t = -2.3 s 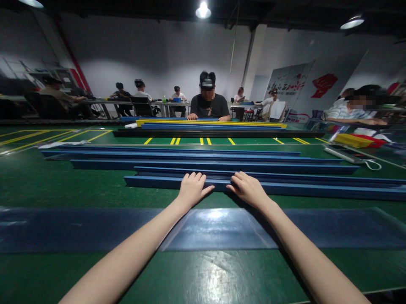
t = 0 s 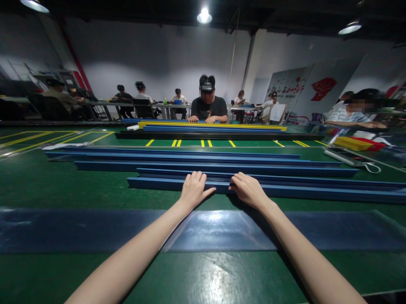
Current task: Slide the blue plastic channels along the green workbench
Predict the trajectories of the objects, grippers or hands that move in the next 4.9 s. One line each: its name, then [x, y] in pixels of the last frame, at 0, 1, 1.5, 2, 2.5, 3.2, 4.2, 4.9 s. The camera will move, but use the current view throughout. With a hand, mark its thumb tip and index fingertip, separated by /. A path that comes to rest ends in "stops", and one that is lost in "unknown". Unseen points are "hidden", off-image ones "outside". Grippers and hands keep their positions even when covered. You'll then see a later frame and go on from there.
long blue plastic channel: [271, 187] [276, 188] [279, 188] [279, 188] [276, 188] [271, 189] [267, 191] [259, 190]
left hand: [214, 188]/[204, 182] [215, 187]/[207, 184] [211, 183]/[206, 184] [202, 174]/[200, 184] [197, 177]/[194, 182] [191, 187]/[187, 184] [186, 192]/[184, 188] [184, 192]/[183, 189]
right hand: [231, 185]/[233, 187] [235, 187]/[239, 188] [227, 185]/[231, 188] [228, 185]/[230, 189] [231, 185]/[231, 189] [209, 185]/[216, 185] [210, 190]/[210, 190] [211, 192]/[209, 192]

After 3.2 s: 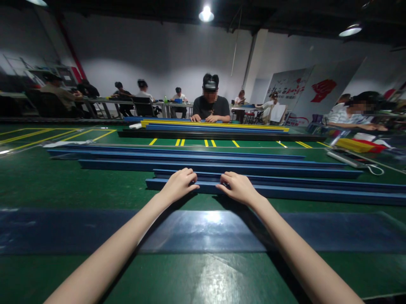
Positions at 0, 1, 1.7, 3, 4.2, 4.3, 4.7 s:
long blue plastic channel: [282, 190] [278, 192] [270, 192] stops
left hand: [198, 187]/[195, 184] [194, 192]/[192, 188] [192, 192]/[191, 189] [177, 190]/[174, 188] stops
right hand: [218, 185]/[223, 186] [218, 191]/[218, 191] stops

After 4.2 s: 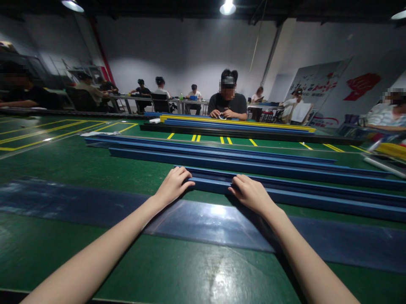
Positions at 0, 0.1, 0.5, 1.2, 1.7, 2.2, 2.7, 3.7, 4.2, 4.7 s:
left hand: [194, 183]/[191, 181] [194, 183]/[191, 181] [193, 182]/[190, 181] [194, 182]/[190, 181] [194, 184]/[185, 181] [194, 185]/[185, 182] [194, 184]/[184, 181] [194, 184]/[182, 180] [194, 184]/[184, 179] [194, 184]/[186, 176]

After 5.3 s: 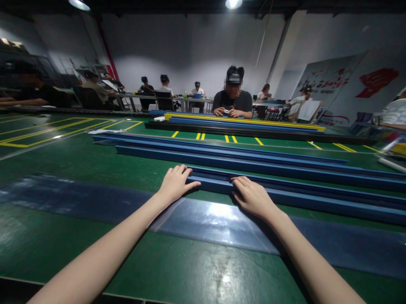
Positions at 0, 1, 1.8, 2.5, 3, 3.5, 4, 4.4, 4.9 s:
long blue plastic channel: [296, 195] [294, 195] [296, 195] [305, 197] [309, 196] [306, 197] [304, 197] [292, 191] [282, 190]
left hand: [199, 183]/[191, 172] [199, 183]/[192, 176] [199, 183]/[191, 177] [199, 179]/[195, 169] [228, 178]/[226, 174] [254, 180]/[246, 178] [244, 175]/[238, 176] [217, 169]/[212, 172] [223, 169]/[219, 172]
right hand: [235, 191]/[232, 187] [235, 192]/[231, 186] [235, 192]/[231, 187] [233, 190]/[232, 187] [252, 182]/[249, 178] [275, 192]/[271, 180] [266, 190]/[264, 178] [285, 193]/[283, 179] [272, 191]/[276, 182]

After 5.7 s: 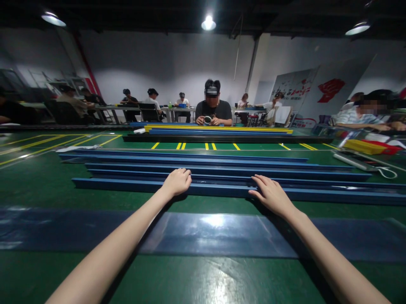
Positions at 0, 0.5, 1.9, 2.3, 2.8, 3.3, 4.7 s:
long blue plastic channel: [236, 187] [232, 184] [227, 167] [228, 165] [231, 166] [232, 170] [232, 170]
long blue plastic channel: [182, 158] [182, 158] [182, 158] [182, 158] [182, 158] [188, 158] [188, 147]
left hand: [191, 176]/[190, 178] [185, 175]/[187, 173] [186, 165]/[186, 163] [186, 163]/[186, 162] [188, 164]/[187, 164] [198, 151]/[199, 150] [204, 146]/[205, 135]
right hand: [249, 189]/[248, 178] [245, 188]/[246, 177] [230, 166]/[234, 167] [230, 164]/[233, 165] [235, 166]/[235, 166] [237, 152]/[236, 154] [243, 147]/[243, 137]

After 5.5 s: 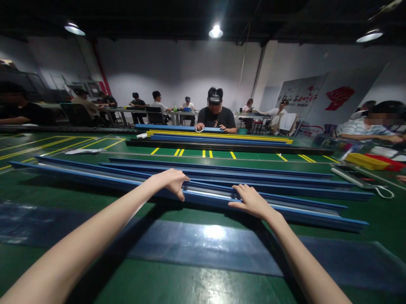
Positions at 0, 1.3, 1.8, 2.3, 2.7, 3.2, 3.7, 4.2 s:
long blue plastic channel: [174, 190] [169, 196] [168, 194] [158, 194] [160, 194] [161, 196] [160, 194] [156, 193]
left hand: [183, 202]/[189, 184] [240, 198]/[235, 195] [228, 193]/[224, 194] [202, 188]/[200, 192] [209, 190]/[205, 192] [231, 197]/[226, 196] [222, 193]/[218, 195] [209, 190]/[209, 192]
right hand: [230, 204]/[232, 190] [258, 193]/[255, 191] [254, 193]/[253, 195] [260, 192]/[261, 199] [262, 191]/[261, 200] [249, 192]/[250, 200] [246, 194]/[248, 199] [250, 195]/[250, 196]

